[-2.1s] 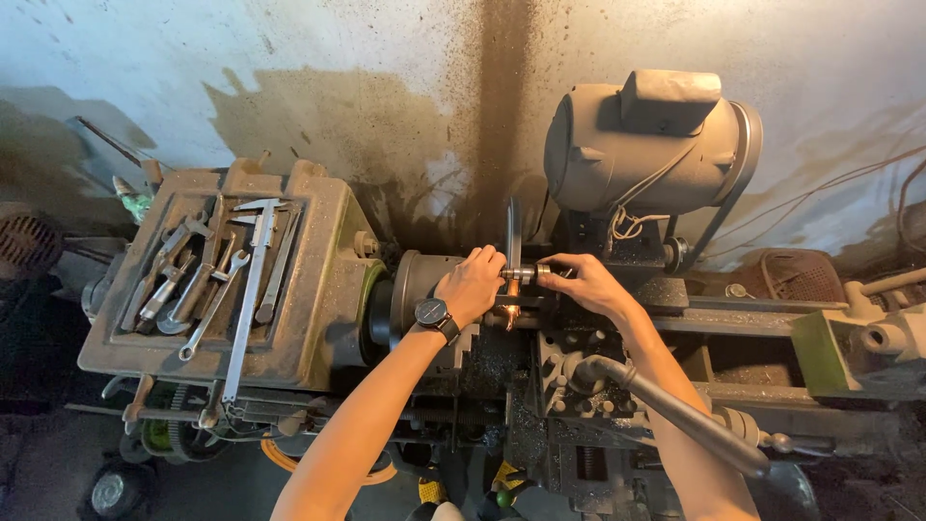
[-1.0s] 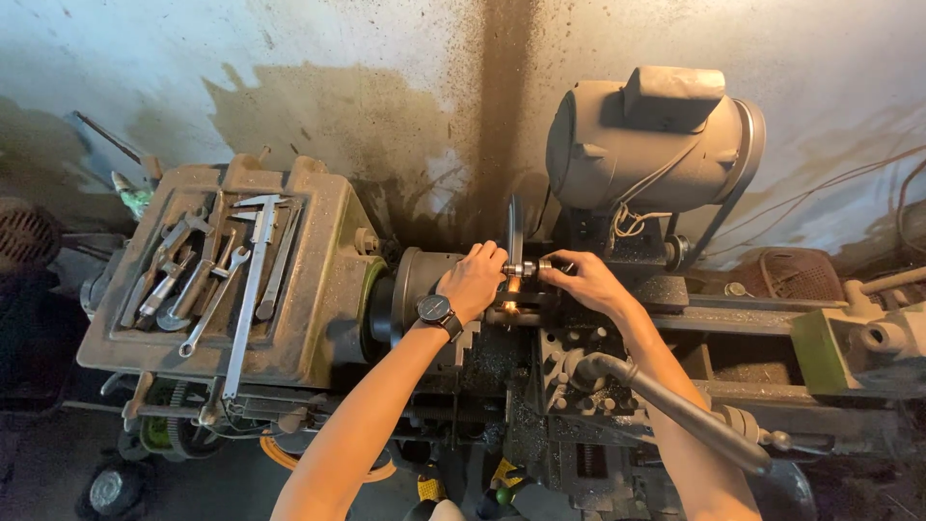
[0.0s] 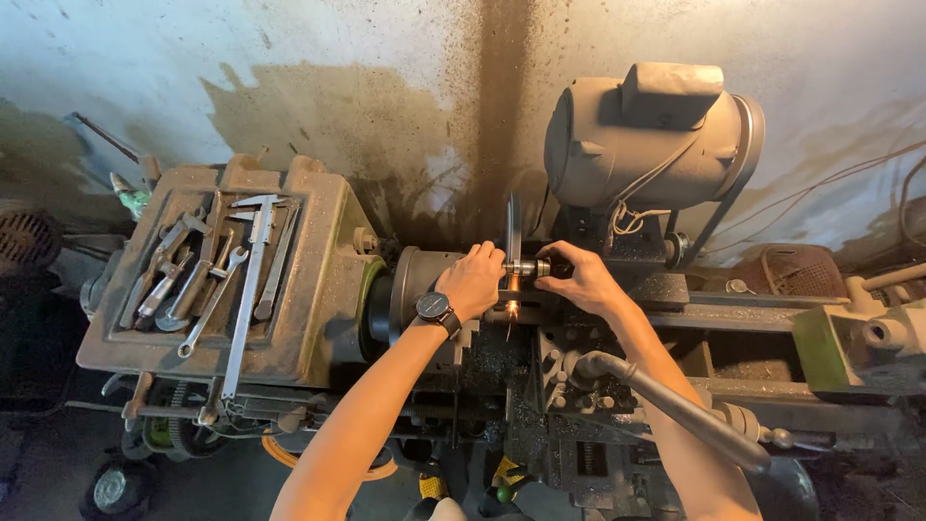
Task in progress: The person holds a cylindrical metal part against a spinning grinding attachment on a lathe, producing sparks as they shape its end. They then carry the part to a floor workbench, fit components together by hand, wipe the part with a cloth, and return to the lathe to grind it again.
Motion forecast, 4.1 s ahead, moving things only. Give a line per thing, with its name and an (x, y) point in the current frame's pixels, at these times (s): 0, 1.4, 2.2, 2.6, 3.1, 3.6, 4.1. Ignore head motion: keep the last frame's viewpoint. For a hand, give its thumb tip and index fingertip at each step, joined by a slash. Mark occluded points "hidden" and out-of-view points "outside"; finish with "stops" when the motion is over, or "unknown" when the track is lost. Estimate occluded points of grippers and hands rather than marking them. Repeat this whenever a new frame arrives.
cylindrical metal shaft with bearing: (524, 268) (523, 267) (523, 269) (515, 273) (563, 290) stops
left hand: (501, 272)/(494, 269) (501, 274)/(496, 265) (503, 273)/(496, 270) (484, 292)/(474, 269) (337, 451)/(323, 466) (318, 465)/(306, 485) outside
right hand: (537, 285)/(540, 257) (538, 278)/(539, 257) (535, 284)/(539, 257) (539, 287)/(543, 262) (573, 306)/(588, 287) (574, 308)/(588, 288) (569, 310)/(579, 287)

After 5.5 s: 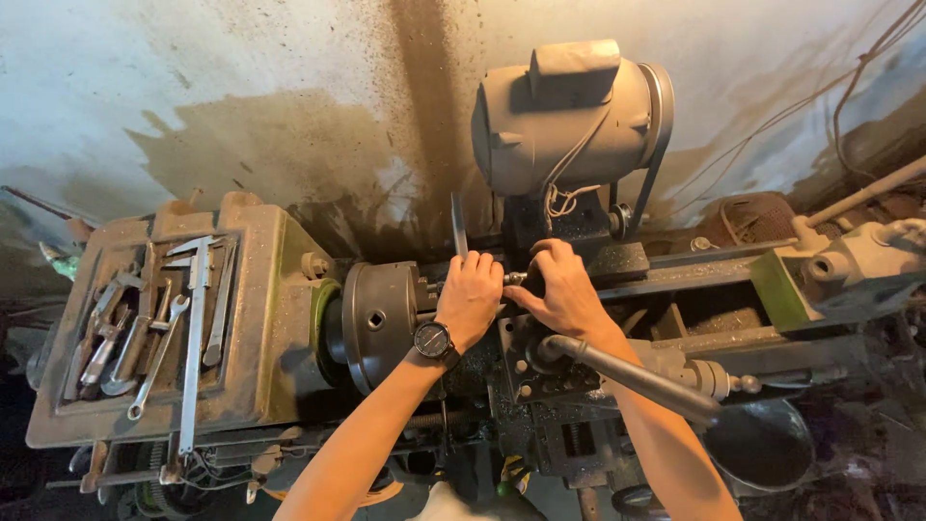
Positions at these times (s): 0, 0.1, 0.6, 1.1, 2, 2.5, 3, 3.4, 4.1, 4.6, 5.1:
cylindrical metal shaft with bearing: (514, 278) (514, 279) (519, 307) (487, 297) (447, 426) outside outside outside outside outside outside
left hand: (492, 287)/(492, 279) (492, 287)/(492, 280) (505, 323)/(500, 308) (501, 312)/(486, 292) (465, 439)/(441, 404) outside outside outside outside outside outside
right hand: (511, 294)/(531, 260) (510, 290)/(533, 270) (541, 302)/(542, 293) (538, 313)/(536, 302) (696, 444)/(684, 431) outside/(450, 488) outside outside outside outside outside

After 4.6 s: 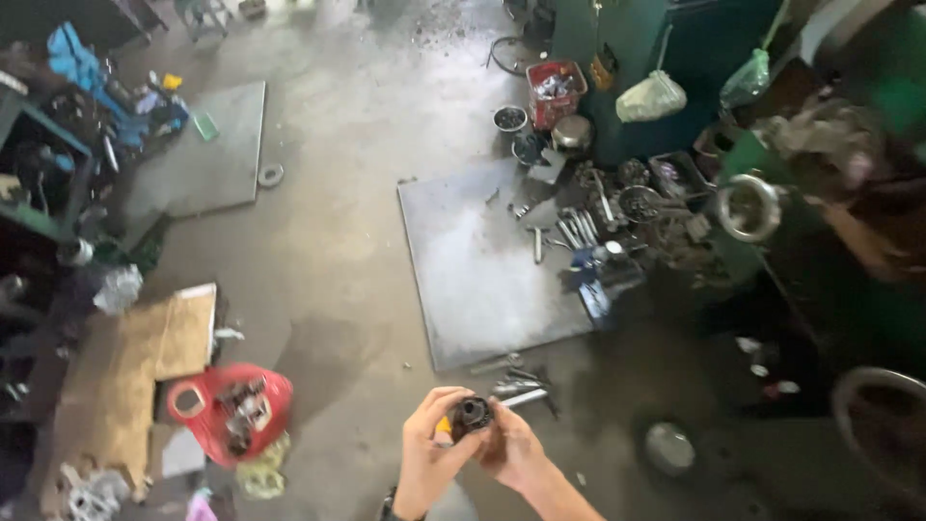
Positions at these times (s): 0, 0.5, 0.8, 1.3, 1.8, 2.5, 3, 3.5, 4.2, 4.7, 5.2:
cylindrical metal shaft with bearing: (469, 417) (422, 172) (440, 136) (439, 130) (441, 176) (452, 191) (456, 179) (450, 154) stops
small dark metal ring: hidden (487, 177) (487, 177) (487, 177) (487, 177) (492, 177) (496, 178) (454, 119) (451, 124) (453, 138) (456, 152)
left hand: (482, 428)/(470, 393) (419, 160)/(415, 139) (440, 115)/(436, 101) (446, 137)/(441, 131) (446, 183)/(443, 174) (455, 197)/(454, 184) (457, 186)/(457, 174) (449, 146)/(451, 145) (453, 152)/(462, 155) (451, 152)/(460, 154) (455, 167)/(458, 168)
right hand: (496, 397)/(470, 403) (455, 192)/(434, 194) (464, 162)/(452, 162) (465, 158)/(456, 172) (514, 185)/(515, 189) (504, 205)/(505, 198) (498, 195)/(502, 188) (460, 142)/(462, 132) (453, 136)/(454, 126) (469, 157)/(467, 158) (468, 169)/(468, 173)

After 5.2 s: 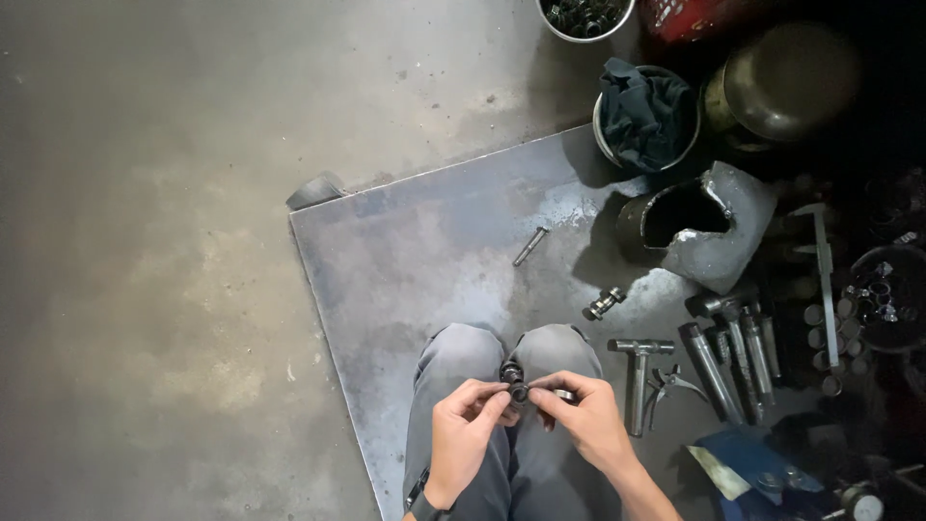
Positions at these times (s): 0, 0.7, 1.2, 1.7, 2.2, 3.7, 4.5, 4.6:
cylindrical metal shaft with bearing: (512, 375) (511, 370) (511, 369) (508, 367) (507, 366) (513, 355) (521, 350) (521, 351)
small dark metal ring: (518, 391) (516, 379) (513, 380) (510, 380) (508, 375) hidden hidden hidden
left hand: (504, 397)/(509, 389) (502, 380)/(504, 373) (502, 377)/(503, 375) (499, 377)/(500, 375) (501, 378)/(498, 381) (506, 371)/(511, 355) (517, 356)/(520, 335) (518, 358)/(519, 332)
right hand: (536, 395)/(530, 393) (530, 379)/(524, 377) (528, 375)/(523, 373) (524, 374)/(520, 373) (521, 363)/(518, 364) (609, 408)/(607, 391) (528, 363)/(527, 330) (524, 364)/(523, 330)

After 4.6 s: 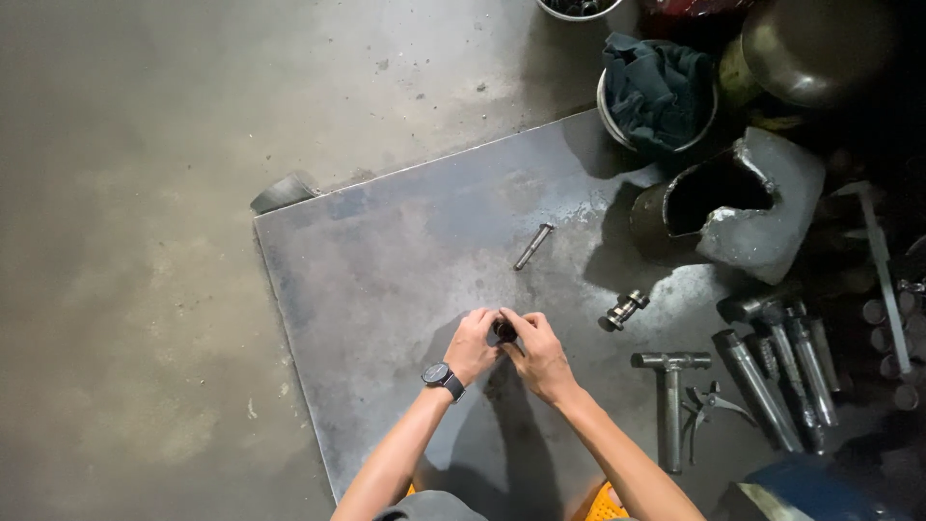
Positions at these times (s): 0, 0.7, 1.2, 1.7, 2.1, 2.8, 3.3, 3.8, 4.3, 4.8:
cylindrical metal shaft with bearing: (502, 333) (509, 328) (509, 328) (493, 329) (488, 326) (492, 318) stops
steel hammer: (670, 397) (667, 377) (647, 384) (517, 350) (510, 343) (509, 331) (519, 335) (524, 332) (511, 335) (516, 329)
left hand: (499, 345)/(502, 316) (492, 353)/(483, 316) (508, 344)/(497, 307) (508, 337)/(504, 312) (504, 328)/(500, 306) (504, 324)/(501, 299) stops
right hand: (505, 347)/(505, 308) (642, 373)/(662, 371) (637, 389)/(642, 389) (526, 366)/(532, 330) (522, 361)/(527, 325) (525, 352)/(530, 317) (528, 355)/(535, 321) (530, 350)/(540, 315) (524, 354)/(530, 319) (526, 353)/(532, 317)

